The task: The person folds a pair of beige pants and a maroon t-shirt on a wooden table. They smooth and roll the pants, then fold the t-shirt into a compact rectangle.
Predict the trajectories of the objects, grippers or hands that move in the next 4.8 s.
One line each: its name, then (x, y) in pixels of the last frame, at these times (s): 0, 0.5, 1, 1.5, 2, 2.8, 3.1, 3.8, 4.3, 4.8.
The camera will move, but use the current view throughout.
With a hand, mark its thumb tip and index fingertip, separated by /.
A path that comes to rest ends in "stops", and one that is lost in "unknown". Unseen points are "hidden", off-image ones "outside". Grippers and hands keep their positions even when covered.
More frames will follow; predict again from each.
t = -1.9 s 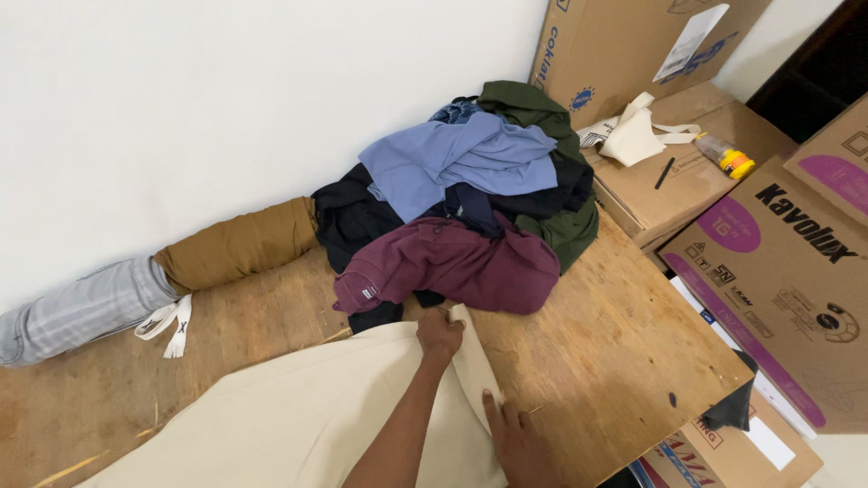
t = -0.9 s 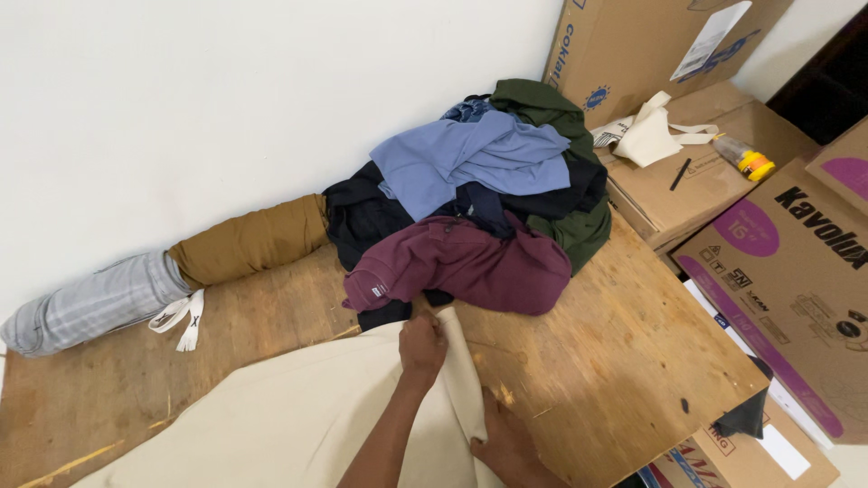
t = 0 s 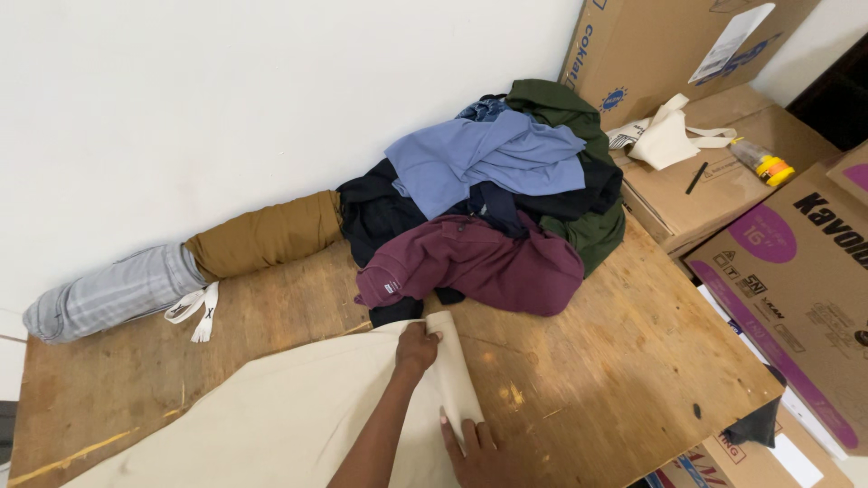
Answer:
beige pants: (292, 420) (285, 428) (266, 461) (256, 476) outside outside outside (241, 479) (245, 485) outside
left hand: (440, 332)/(429, 328) (453, 343)/(425, 332) (449, 350)/(422, 328) (437, 352)/(418, 330) (432, 398)/(421, 363) (448, 407)/(422, 374) (430, 415)/(398, 379) (441, 449)/(409, 420) (415, 451)/(393, 412) (410, 477)/(381, 455)
right hand: (463, 453)/(447, 417) (455, 442)/(456, 410) (442, 413)/(457, 365) (439, 391)/(454, 357) (435, 391)/(451, 352) (423, 391)/(443, 358) (417, 377)/(434, 362) (399, 398)/(407, 373) (385, 392)/(406, 351) (357, 388)/(385, 333)

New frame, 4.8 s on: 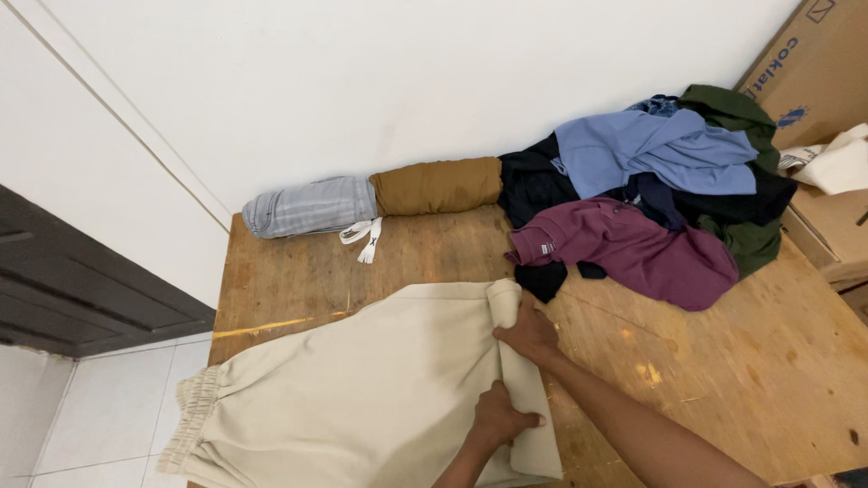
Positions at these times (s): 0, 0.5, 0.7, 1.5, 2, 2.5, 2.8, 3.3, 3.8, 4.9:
beige pants: (377, 390) (375, 390) (370, 391) (366, 394) (380, 389) (396, 380) (394, 380) (387, 380) (382, 383) (374, 385)
left hand: (544, 420)/(509, 397) (542, 407)/(507, 375) (526, 407)/(497, 374) (510, 402)/(472, 359) (519, 381)/(486, 345) (545, 402)/(513, 376) (530, 398)/(499, 367) (524, 400)/(494, 372) (502, 401)/(479, 374) (488, 389)/(456, 355)
right hand: (494, 333)/(524, 291) (488, 329)/(516, 297) (498, 325)/(512, 314) (475, 332)/(509, 298) (498, 326)/(515, 314) (505, 328)/(528, 306) (505, 307)/(521, 306) (483, 316)/(508, 300) (466, 320)/(490, 300) (456, 323)/(484, 301)

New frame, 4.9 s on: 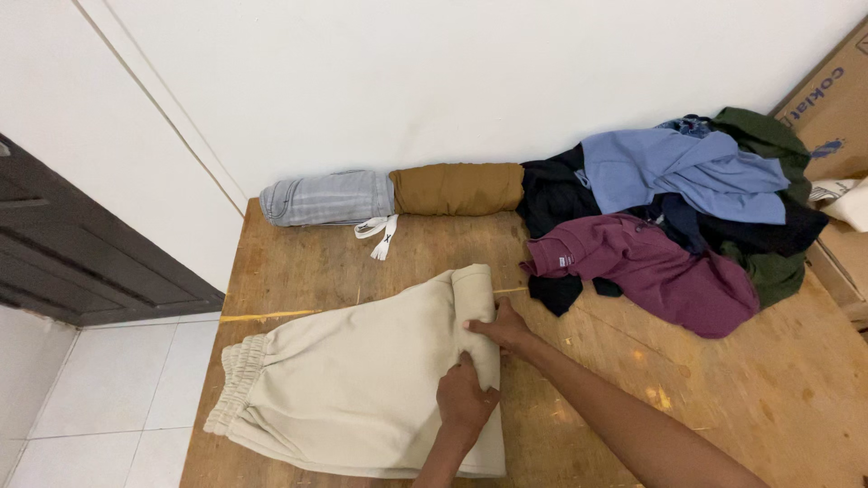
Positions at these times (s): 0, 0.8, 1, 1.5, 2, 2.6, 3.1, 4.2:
beige pants: (377, 380) (368, 384) (369, 385) (360, 378) (399, 309) (386, 336) (385, 328) (400, 333)
left hand: (491, 395)/(462, 358) (480, 396)/(440, 359) (477, 394)/(439, 356) (460, 386)/(427, 353) (445, 375)/(438, 332) (414, 408)/(398, 363) (409, 398)/(393, 362) (406, 402)/(404, 352)
right hand: (465, 325)/(493, 306) (444, 332)/(478, 304) (440, 335)/(476, 301) (465, 318)/(429, 306) (496, 353)/(478, 304) (468, 379)/(459, 348) (456, 358)/(452, 324) (469, 389)/(440, 360)

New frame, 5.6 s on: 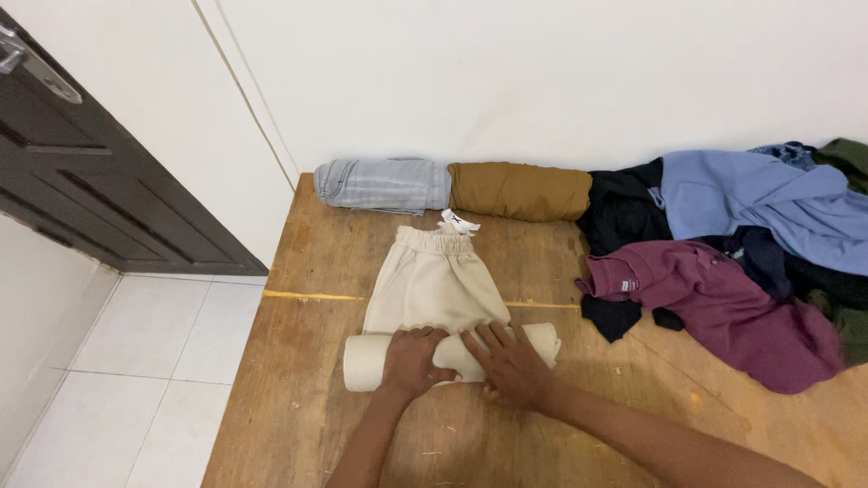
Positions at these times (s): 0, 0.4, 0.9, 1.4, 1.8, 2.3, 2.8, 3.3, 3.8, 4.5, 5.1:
beige pants: (445, 323) (443, 320) (445, 313) (445, 305) (443, 300) (447, 292) (448, 282) (443, 264) (447, 259) (449, 256) (513, 252)
left hand: (460, 383)/(447, 338) (447, 384)/(438, 322) (433, 367)/(438, 320) (435, 350)/(436, 304) (430, 343)/(430, 302) (434, 335)/(434, 280) (438, 317)/(433, 267) (429, 246)/(421, 252) (428, 233)/(420, 248) (450, 285)/(433, 233) (510, 283)/(507, 231)
right hand: (486, 387)/(464, 329) (472, 381)/(464, 324) (468, 370)/(454, 323) (463, 344)/(453, 310) (458, 352)/(450, 299) (458, 327)/(456, 286) (465, 326)/(455, 271) (463, 284)/(459, 264) (467, 273)/(462, 243) (465, 241)/(465, 230) (520, 290)/(523, 235)

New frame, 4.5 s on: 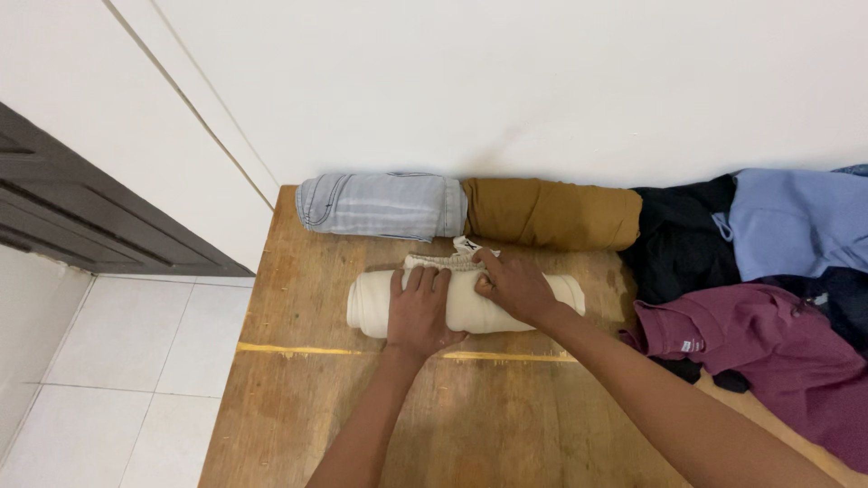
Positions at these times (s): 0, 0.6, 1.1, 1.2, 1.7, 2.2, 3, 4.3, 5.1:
beige pants: (464, 301) (546, 298) (560, 263) (557, 257) (556, 259) (554, 253) (570, 285) stops
maroon t-shirt: (773, 358) (773, 358) (773, 358) (773, 358) (773, 358) (773, 358) (773, 358) outside outside
left hand: (466, 336)/(445, 273) (537, 334)/(536, 271) (554, 280)/(532, 236) (556, 271)/(530, 236) (558, 253)/(528, 227) (520, 292)/(536, 225) (563, 324)/(584, 268) outside outside
right hand: (483, 280)/(482, 263) (549, 342)/(554, 273) (571, 282)/(563, 239) (574, 277)/(569, 232) (575, 256)/(577, 236) (557, 292)/(572, 226) (646, 329)/(677, 285) outside outside

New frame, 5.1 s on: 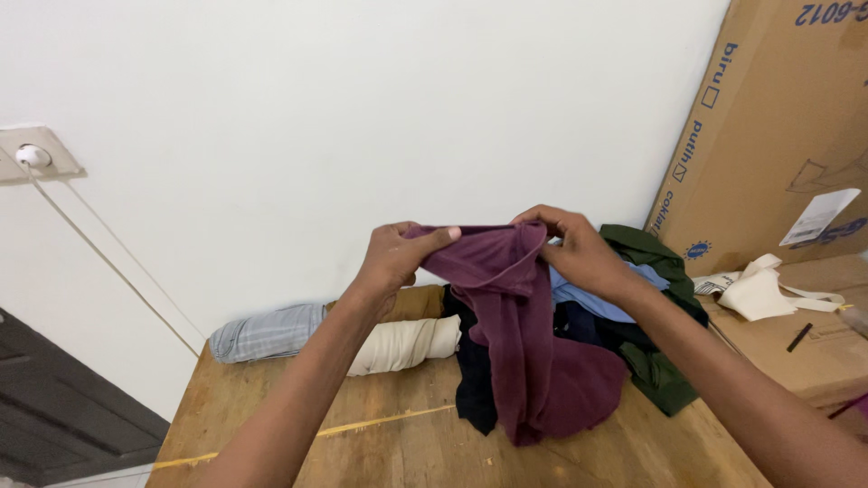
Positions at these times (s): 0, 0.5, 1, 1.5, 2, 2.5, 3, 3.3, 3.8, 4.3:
maroon t-shirt: (522, 332) (536, 334) (504, 344) (495, 334) (511, 371) (510, 411) (490, 334) (466, 367) (476, 423) (473, 383)
left hand: (454, 236)/(434, 251) (499, 248)/(511, 215) (470, 230)/(500, 227) (348, 247)/(360, 234) (417, 322)/(396, 280) (452, 358)/(449, 361) (344, 299)/(345, 291) (313, 282)/(328, 276) (329, 438)/(337, 439) (282, 422)/(287, 405)
right hand: (523, 244)/(508, 224) (536, 227)/(510, 214) (501, 360)/(488, 322) (570, 266)/(542, 273) (545, 303)/(572, 294) (515, 389)/(485, 359) (555, 254)/(561, 242) (586, 433)/(570, 418) (501, 426)/(486, 398) (544, 306)/(546, 303)

